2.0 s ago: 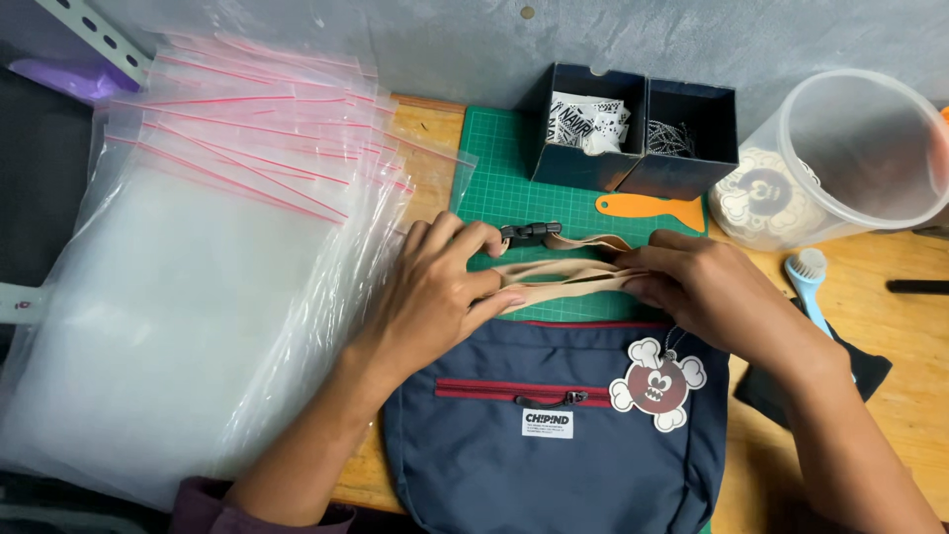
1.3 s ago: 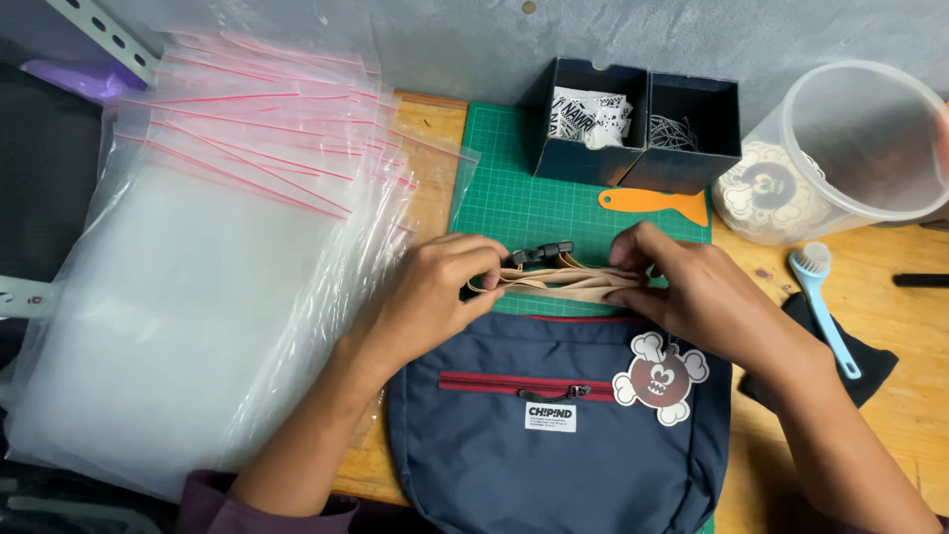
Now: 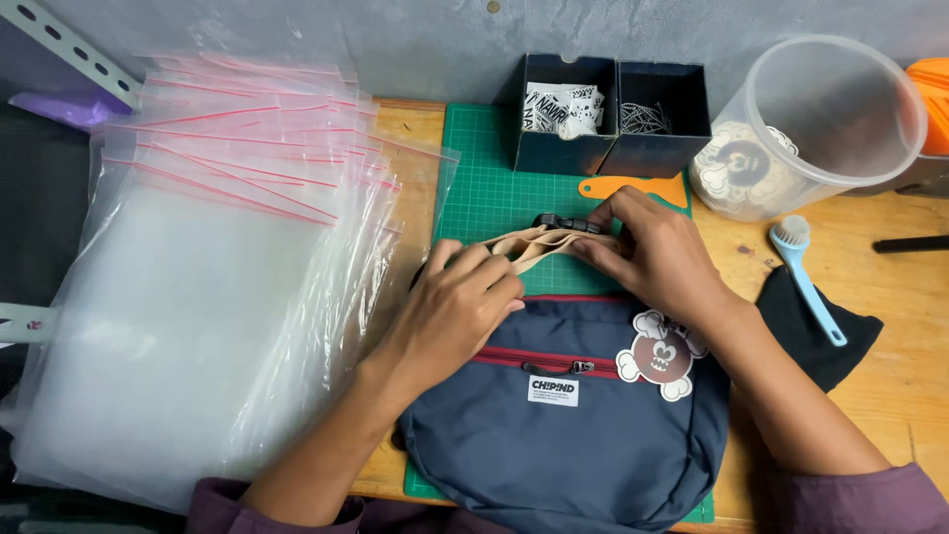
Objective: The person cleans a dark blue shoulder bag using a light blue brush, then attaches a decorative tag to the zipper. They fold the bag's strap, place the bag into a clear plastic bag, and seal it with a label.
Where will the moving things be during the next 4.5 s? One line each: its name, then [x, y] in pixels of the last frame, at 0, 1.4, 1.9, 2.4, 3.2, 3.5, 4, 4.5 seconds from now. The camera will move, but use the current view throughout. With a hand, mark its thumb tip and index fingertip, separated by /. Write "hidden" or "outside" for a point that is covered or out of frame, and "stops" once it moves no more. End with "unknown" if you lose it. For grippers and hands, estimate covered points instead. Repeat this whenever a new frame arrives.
navy shoulder bag with red zipper and skull tag: [560, 403] [569, 400] [577, 377] [556, 346] [564, 348] [556, 346] [542, 353] [547, 349]
left hand: [517, 298]/[511, 298] [502, 264]/[486, 273] [472, 235]/[451, 256] [556, 302]/[560, 253] [554, 300]/[546, 239] [564, 278]/[563, 239] [509, 247]/[488, 266] [475, 283]/[462, 250]
right hand: [579, 245]/[596, 227] [686, 351]/[672, 325] [665, 264]/[674, 283] [604, 264]/[593, 235] [617, 262]/[604, 216] [630, 238]/[634, 223] [587, 271]/[584, 268] [581, 279]/[584, 259]

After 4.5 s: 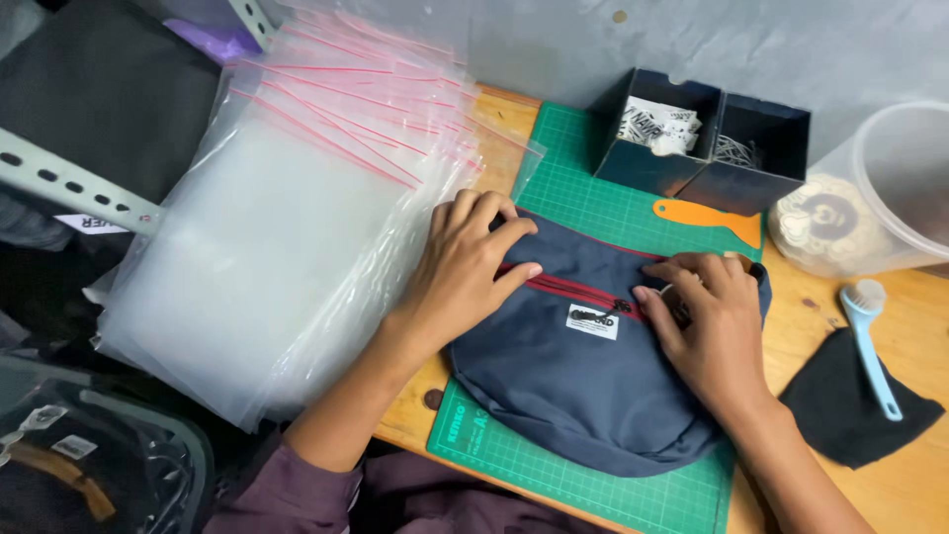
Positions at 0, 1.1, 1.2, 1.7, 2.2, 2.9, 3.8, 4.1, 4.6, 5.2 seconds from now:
navy shoulder bag with red zipper and skull tag: [601, 341] [627, 335] [624, 334] [611, 332] [600, 330] [615, 337] [613, 337] [625, 360] [611, 337] [577, 310]
clear plastic zip bag: hidden hidden hidden [328, 246] [315, 262] [388, 240] [364, 227] [369, 228] [420, 235] [420, 232]
left hand: [538, 270]/[533, 236] [532, 239]/[506, 179] [527, 238]/[496, 181] [458, 193]/[453, 158] [408, 191]/[424, 186] [568, 280]/[531, 254] [477, 246]/[493, 200] [439, 267]/[463, 208] [445, 322]/[503, 286] [464, 376]/[512, 306]
right hand: [639, 291]/[647, 272] [630, 304]/[628, 253] [649, 300]/[642, 254] [660, 294]/[644, 267] [651, 295]/[637, 266] [553, 284]/[554, 274] [579, 262]/[597, 234] [603, 279]/[620, 274] [597, 248]/[610, 212] [567, 220]/[599, 227]

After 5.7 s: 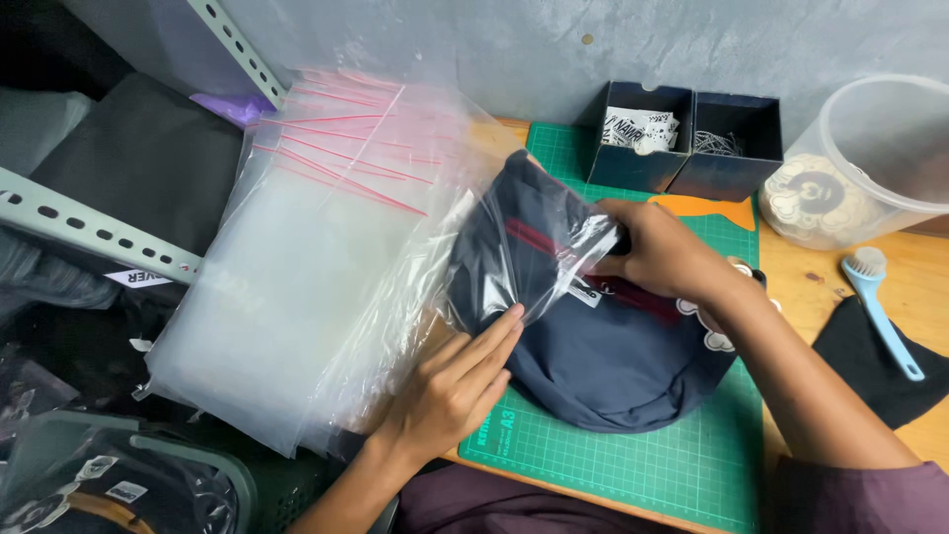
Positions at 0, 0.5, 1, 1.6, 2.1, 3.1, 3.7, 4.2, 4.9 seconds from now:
navy shoulder bag with red zipper and skull tag: [586, 307] [576, 302] [587, 311] [575, 301] [568, 297] [538, 264] [527, 250] [537, 260] [546, 262]
clear plastic zip bag: [437, 252] [459, 254] [493, 268] [504, 244] [494, 243] [514, 247] [524, 265] [541, 268] [554, 274]
left hand: [506, 359]/[522, 324] [546, 394]/[536, 339] [530, 391]/[560, 360] [567, 364]/[648, 295] [568, 315]/[585, 297] [620, 315]/[673, 246] [641, 304]/[695, 275] [609, 305]/[592, 222] [461, 187]/[441, 154]
right hand: [583, 272]/[578, 238] [616, 282]/[625, 259] [721, 278]/[733, 289] [665, 338]/[662, 297] [661, 321]/[641, 290] [639, 302]/[635, 276] [647, 279]/[636, 269] [665, 239]/[677, 277] [683, 250]/[704, 245]

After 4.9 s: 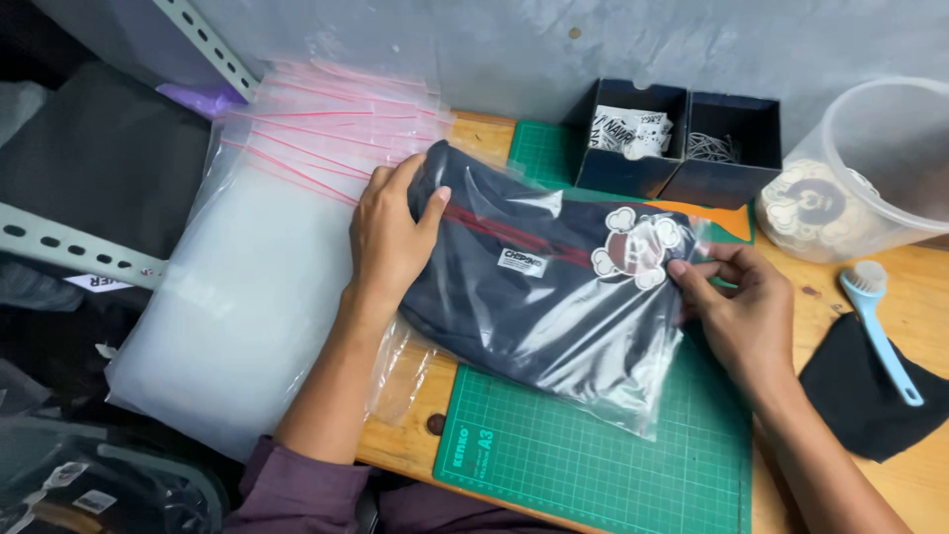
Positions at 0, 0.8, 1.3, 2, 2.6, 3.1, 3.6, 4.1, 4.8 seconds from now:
navy shoulder bag with red zipper and skull tag: [531, 277] [545, 286] [549, 290] [548, 297] [537, 294] [538, 292] [536, 294] [539, 299] [538, 303]
clear plastic zip bag: [541, 285] [556, 293] [560, 300] [562, 308] [557, 308] [555, 304] [553, 306] [552, 312] [548, 313]
left hand: [444, 192]/[423, 156] [459, 198]/[446, 161] [478, 208]/[475, 161] [499, 224]/[490, 168] [601, 362]/[604, 244] [604, 365]/[633, 264] [633, 417]/[692, 338] [655, 413]/[710, 327] [655, 420]/[700, 359]
right hand: [677, 262]/[700, 256] [713, 246]/[712, 244] [715, 255]/[706, 216] [698, 285]/[698, 225] [694, 272]/[702, 249] [704, 250]/[698, 271] [703, 253]/[690, 246] [697, 274]/[696, 271] [690, 256]/[709, 262]

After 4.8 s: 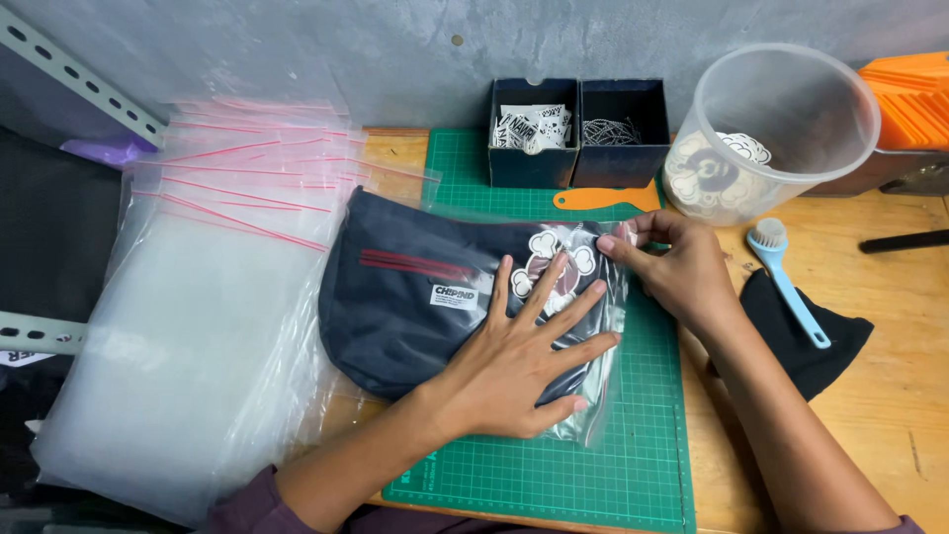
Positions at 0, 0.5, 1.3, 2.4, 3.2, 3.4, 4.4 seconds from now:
white label stickers with black lettering: hidden hidden hidden hidden [519, 106] [493, 153] [520, 284]
left hand: [584, 404]/[617, 338] [598, 412]/[615, 309] [376, 222]/[364, 189] [378, 225]/[363, 191] [382, 217]/[360, 182] [436, 229]/[418, 176] [508, 294]/[514, 269]
right hand: [602, 239]/[621, 243] [619, 227]/[621, 230] [546, 138]/[554, 137] [550, 135]/[534, 123] [538, 104]/[544, 95] [520, 148]/[518, 146] [560, 277]/[541, 262]

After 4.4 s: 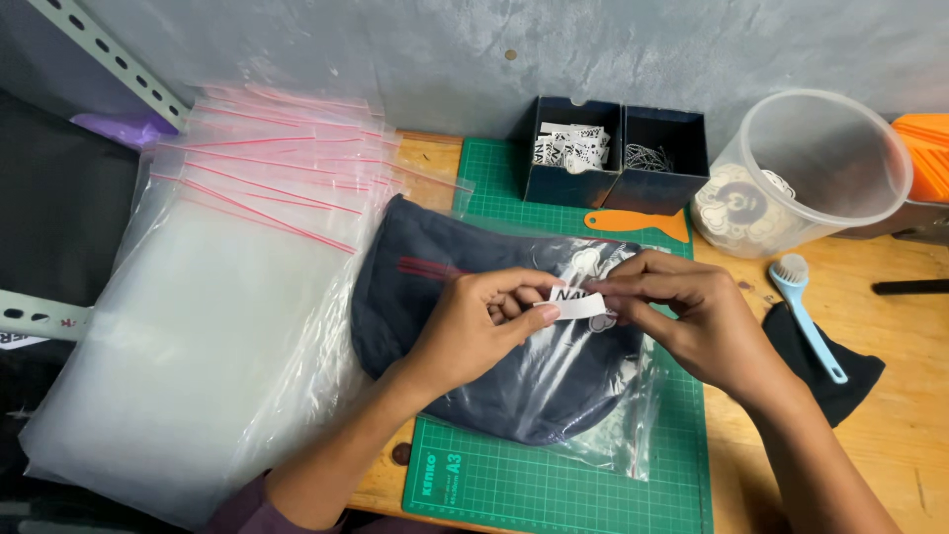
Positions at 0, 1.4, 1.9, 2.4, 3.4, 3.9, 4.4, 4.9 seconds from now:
white label stickers with black lettering: [574, 303] [595, 333] [590, 367] stops
left hand: [552, 311]/[559, 286] [606, 393]/[610, 289] [608, 399]/[624, 301] [613, 392]/[628, 318] [628, 252]/[624, 247] [642, 251]/[648, 248] stops
right hand: [610, 299]/[592, 282] [613, 336]/[612, 323] [673, 291]/[654, 295] [627, 316]/[620, 294] [635, 317]/[632, 285] [636, 309]/[636, 316] [638, 312]/[636, 318] [642, 314]/[640, 323]

